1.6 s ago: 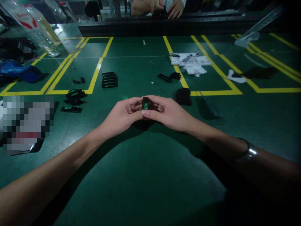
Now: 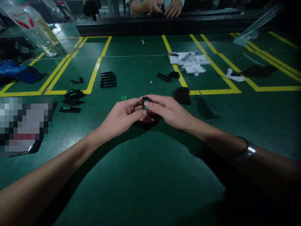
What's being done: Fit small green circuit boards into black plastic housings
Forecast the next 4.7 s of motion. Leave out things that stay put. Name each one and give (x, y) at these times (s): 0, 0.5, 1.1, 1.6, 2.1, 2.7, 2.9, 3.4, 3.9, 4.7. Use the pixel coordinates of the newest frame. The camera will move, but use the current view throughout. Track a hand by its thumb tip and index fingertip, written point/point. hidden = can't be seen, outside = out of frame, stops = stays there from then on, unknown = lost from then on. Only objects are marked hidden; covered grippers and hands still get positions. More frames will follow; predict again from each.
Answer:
black plastic housing: (145, 102) (145, 102) (147, 104) (148, 102) (146, 110) (142, 106) stops
small green circuit board: (145, 105) (145, 106) (148, 107) (152, 103) (149, 109) (143, 105) (143, 105) (143, 106) hidden hidden
left hand: (149, 113)/(154, 106) (150, 113)/(153, 105) (153, 114)/(151, 111) (151, 114)/(144, 117) (150, 115)/(147, 109) (148, 110)/(150, 100) (146, 108)/(153, 99) stops
right hand: (143, 103)/(145, 110) (144, 102)/(149, 112) (146, 99)/(147, 112) (149, 94)/(149, 107) (147, 99)/(148, 114) (145, 105)/(139, 108) (144, 106)/(141, 110) (144, 106)/(140, 112) (143, 106)/(139, 111) (143, 106)/(137, 111)

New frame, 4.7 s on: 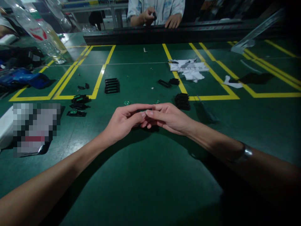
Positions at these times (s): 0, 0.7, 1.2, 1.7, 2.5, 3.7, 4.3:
black plastic housing: (143, 112) (144, 111) (145, 111) (150, 110) (152, 116) stops
small green circuit board: hidden (145, 111) (147, 111) (150, 110) (149, 117) stops
left hand: (148, 113)/(155, 107) (147, 115)/(154, 105) (148, 115)/(155, 105) (148, 118)/(150, 104) (152, 126)/(151, 114) stops
right hand: (145, 112)/(140, 116) (147, 114)/(143, 116) (149, 109)/(146, 116) (151, 101)/(151, 115) (147, 102)/(154, 118) stops

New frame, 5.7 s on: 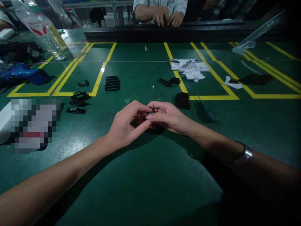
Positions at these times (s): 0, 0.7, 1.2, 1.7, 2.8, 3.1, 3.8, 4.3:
black plastic housing: (152, 111) (147, 108) (147, 108) (146, 111) stops
left hand: (150, 124)/(151, 114) (148, 119)/(150, 112) (148, 120)/(149, 98) (153, 120)/(155, 106) (152, 117)/(154, 105) (150, 111)/(156, 108) (147, 110)/(154, 109) (146, 111)/(151, 109)
right hand: (145, 118)/(148, 117) (145, 116)/(144, 116) (145, 115)/(141, 113) (145, 121)/(144, 119) (145, 122)/(142, 118) (144, 121)/(143, 120) (147, 109)/(142, 118) (146, 110)/(142, 121)

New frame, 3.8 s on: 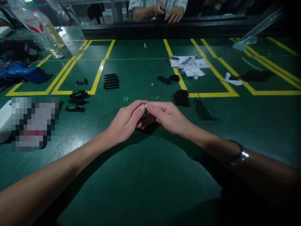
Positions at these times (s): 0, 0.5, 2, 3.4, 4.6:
black plastic housing: (144, 109) (144, 109) (141, 105) (142, 101) (145, 103)
left hand: (146, 107)/(153, 106) (145, 109)/(150, 106) (140, 107)/(143, 101) (141, 103)/(143, 102) (146, 110)/(152, 94)
right hand: (145, 106)/(141, 115) (144, 107)/(141, 118) (142, 105)/(141, 113) (142, 102)/(140, 111) (147, 98)/(147, 111)

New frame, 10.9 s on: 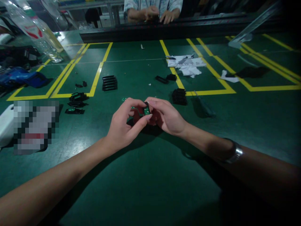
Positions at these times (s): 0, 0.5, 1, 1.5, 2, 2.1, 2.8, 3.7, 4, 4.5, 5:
right hand: (146, 99)/(153, 111) (145, 98)/(152, 112) (144, 99)/(152, 111) (145, 99)/(154, 111) (145, 99)/(154, 111) (145, 99)/(154, 111) (144, 103)/(151, 112) (142, 110)/(150, 113) (144, 112)/(145, 113) stops

